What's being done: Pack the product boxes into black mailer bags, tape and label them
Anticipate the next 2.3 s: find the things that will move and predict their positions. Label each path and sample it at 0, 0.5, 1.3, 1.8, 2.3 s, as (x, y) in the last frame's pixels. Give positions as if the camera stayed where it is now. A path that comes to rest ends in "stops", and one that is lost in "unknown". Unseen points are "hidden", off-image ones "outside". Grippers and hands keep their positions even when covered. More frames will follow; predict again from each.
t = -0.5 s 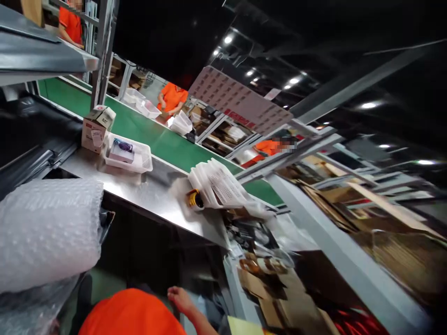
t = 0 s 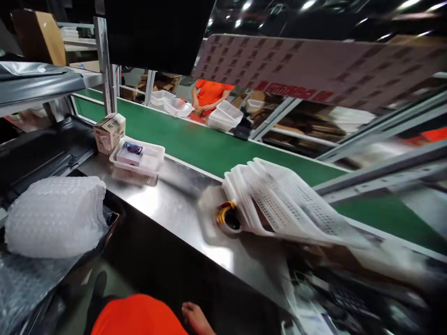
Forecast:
black plastic mailer bag: hidden outside (168, 207) (200, 179) (192, 195)

